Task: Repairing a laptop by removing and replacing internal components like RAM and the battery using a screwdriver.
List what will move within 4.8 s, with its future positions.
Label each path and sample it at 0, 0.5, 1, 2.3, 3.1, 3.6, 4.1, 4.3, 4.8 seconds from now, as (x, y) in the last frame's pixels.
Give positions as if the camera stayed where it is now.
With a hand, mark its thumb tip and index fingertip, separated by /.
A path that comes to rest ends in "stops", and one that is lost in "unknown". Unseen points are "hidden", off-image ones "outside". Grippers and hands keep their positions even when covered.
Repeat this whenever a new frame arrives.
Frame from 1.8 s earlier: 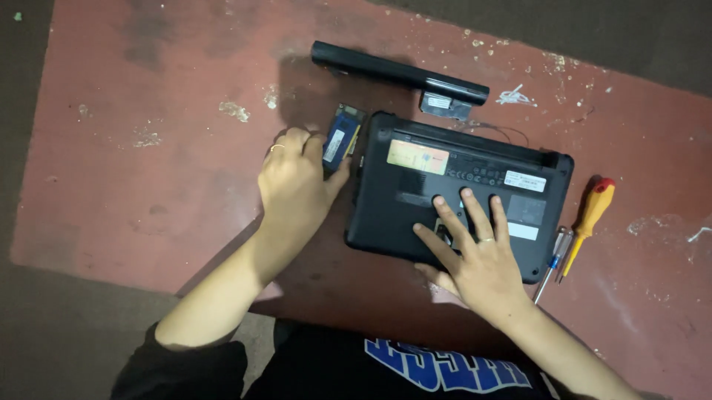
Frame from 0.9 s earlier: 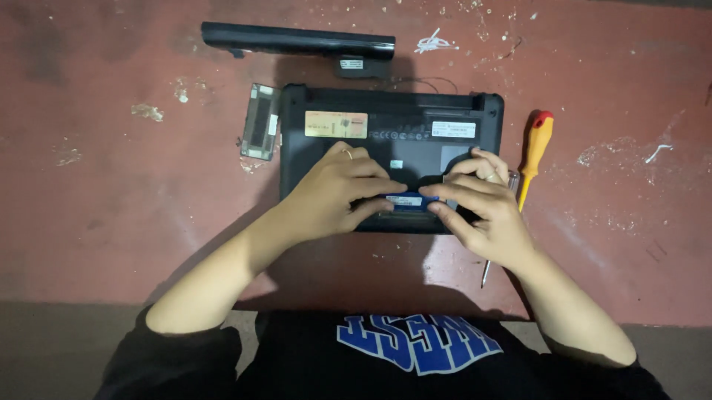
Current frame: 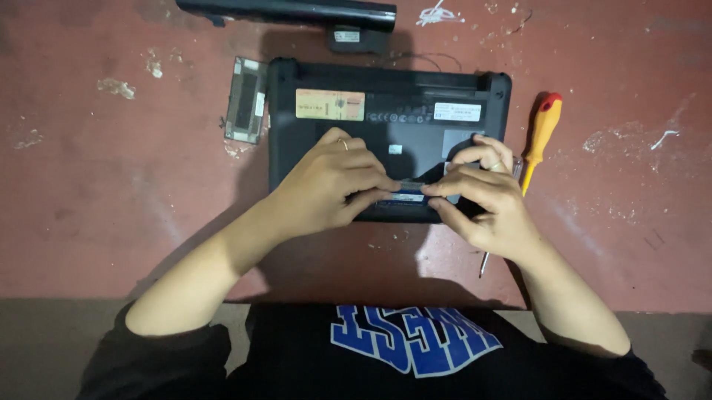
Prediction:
black memory cover panel: (246, 100) (246, 100) (246, 100) (246, 100) (249, 85) (226, 98) (378, 193) (407, 211) (412, 194)
left hand: (394, 196)/(390, 194) (395, 195)/(389, 194) (388, 194)/(384, 189) (213, 95)/(205, 58) (262, 98)/(223, 79) (201, 64)/(204, 77) (353, 178)/(361, 181) (370, 192)/(386, 203) (374, 190)/(383, 182)
right hand: (429, 199)/(428, 193) (429, 200)/(427, 195) (420, 203)/(421, 191) (473, 155)/(468, 157) (494, 140)/(487, 147) (498, 152)/(486, 158) (460, 209)/(437, 174) (448, 218)/(439, 177) (448, 211)/(447, 183)

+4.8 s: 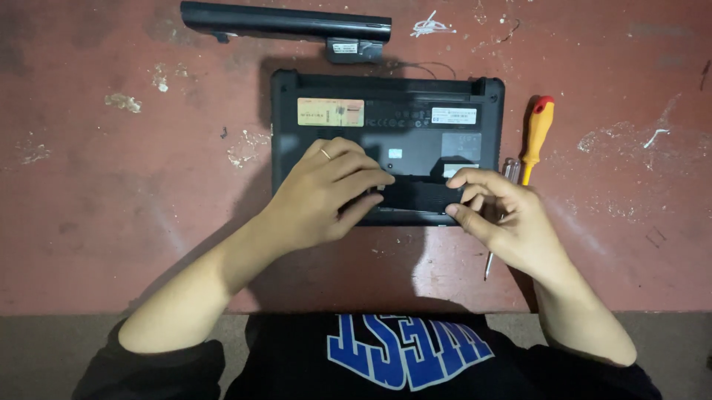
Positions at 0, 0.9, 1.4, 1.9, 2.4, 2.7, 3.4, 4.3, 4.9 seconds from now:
yellow screwdriver with red cap: (533, 148) (533, 148) (533, 148) (533, 148) (597, 176) (552, 192) (522, 192) (502, 177) (503, 176)
left hand: (379, 190)/(388, 181) (375, 198)/(381, 188) (392, 214)/(390, 181) (413, 216)/(435, 192) (407, 218)/(432, 193) (409, 216)/(432, 194) (412, 221)/(429, 192) (404, 218)/(422, 196) (493, 191)/(495, 178)
right hand: (452, 211)/(450, 182) (450, 207)/(445, 187) (447, 203)/(440, 183) (529, 138)/(565, 106) (576, 177)/outside (523, 201)/(619, 201) (500, 198)/(570, 201) (516, 189)/(560, 160) (477, 207)/(540, 135)

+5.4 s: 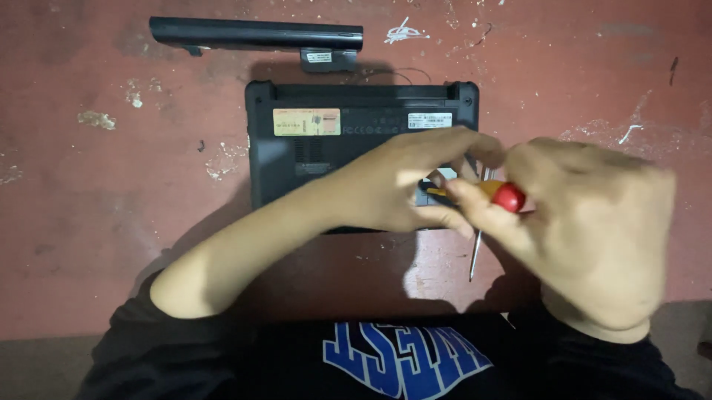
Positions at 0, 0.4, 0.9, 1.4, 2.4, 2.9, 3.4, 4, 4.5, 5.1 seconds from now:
yellow screwdriver with red cap: (483, 193) (478, 197) (477, 192) (463, 203) (508, 203) (481, 202) (488, 200) (409, 207) (389, 209) (383, 198)
left hand: (471, 216)/(492, 170) (473, 211)/(465, 192) (461, 202)/(463, 184) (445, 198)/(461, 197) (353, 223)/(352, 187) (346, 199)/(347, 199) (346, 218)/(349, 187) (338, 203)/(343, 194) (335, 202)/(341, 192) (376, 204)/(373, 184)
right hand: (455, 178)/(525, 202) (491, 221)/(456, 174) (436, 172)/(531, 208) (496, 226)/(475, 207) (501, 189)/(544, 193) (467, 208)/(518, 190) (479, 205)/(535, 195) (404, 215)/(442, 208) (394, 233)/(407, 208) (345, 230)/(441, 206)

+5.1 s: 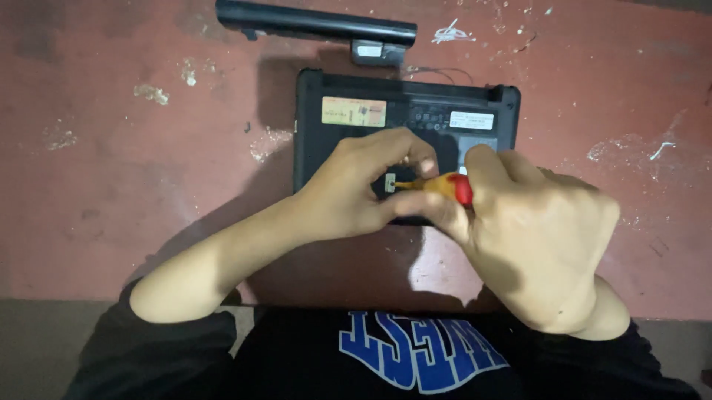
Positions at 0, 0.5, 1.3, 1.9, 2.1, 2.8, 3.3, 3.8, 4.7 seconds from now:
yellow screwdriver with red cap: (438, 187) (431, 197) (432, 202) (432, 180) (432, 172) (459, 166) (585, 174) (609, 167) (624, 151)
left hand: (432, 192)/(432, 172) (415, 216)/(457, 154) (418, 196)/(449, 172) (397, 173)/(436, 180) (424, 211)/(448, 173) (421, 204)/(436, 156) (408, 239)/(424, 193) (236, 141)/(242, 127) (241, 141)/(239, 138)
right hand: (402, 213)/(493, 199) (415, 209)/(452, 197) (432, 207)/(425, 189) (467, 195)/(412, 181) (440, 182)/(452, 161) (497, 163)/(492, 131) (621, 136)/(624, 111) (641, 113)/(629, 108) (656, 99)/(632, 101)

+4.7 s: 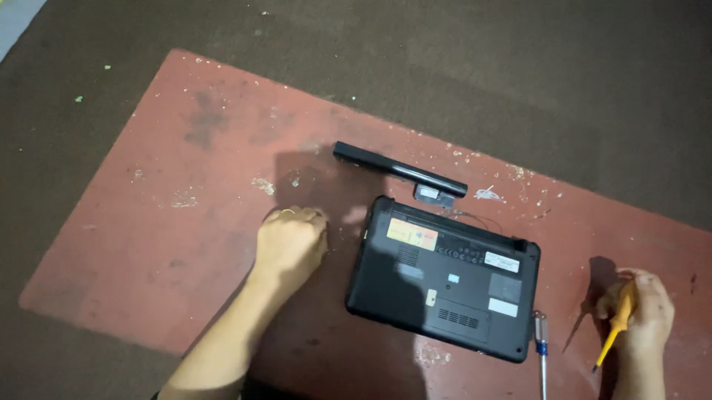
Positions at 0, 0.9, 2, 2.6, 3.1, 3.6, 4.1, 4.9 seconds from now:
yellow screwdriver with red cap: (621, 316) (613, 317) (532, 386) (528, 380) (569, 385) outside (605, 383) (572, 370)
small black screw: hidden hidden (469, 291) (454, 270) (476, 287) (551, 351) (543, 338) hidden
left hand: (317, 235)/(316, 232) (327, 223)/(335, 226) (455, 278)/(450, 272) (454, 275)/(453, 273) (477, 293)/(487, 284) (495, 357)/(517, 335) (499, 357)/(523, 334) (449, 386)/(477, 325)
right hand: (642, 278)/(623, 275) (649, 287)/(629, 277) outside outside outside (636, 398)/outside (587, 377)/outside (544, 373)/(607, 386)

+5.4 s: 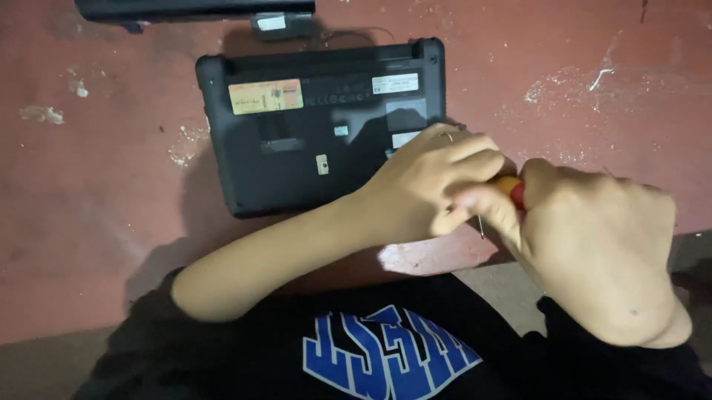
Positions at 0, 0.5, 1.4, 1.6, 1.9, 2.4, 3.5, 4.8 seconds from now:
yellow screwdriver with red cap: (506, 187) (499, 190) (514, 181) (495, 160) (499, 180) hidden (508, 185) (498, 174)
left hand: (488, 198)/(493, 179) (484, 201)/(530, 159) (490, 193)/(487, 167) (493, 178)/(499, 171) (494, 192)/(525, 155) (481, 179)/(492, 179) (480, 188)/(501, 182) (491, 189)/(492, 179)
right hand: (459, 208)/(548, 211) (522, 218)/(537, 184) (478, 191)/(544, 190) (516, 211)/(529, 135) (496, 214)/(506, 161) (528, 214)/(496, 182) (520, 227)/(482, 168) (474, 175)/(527, 196)

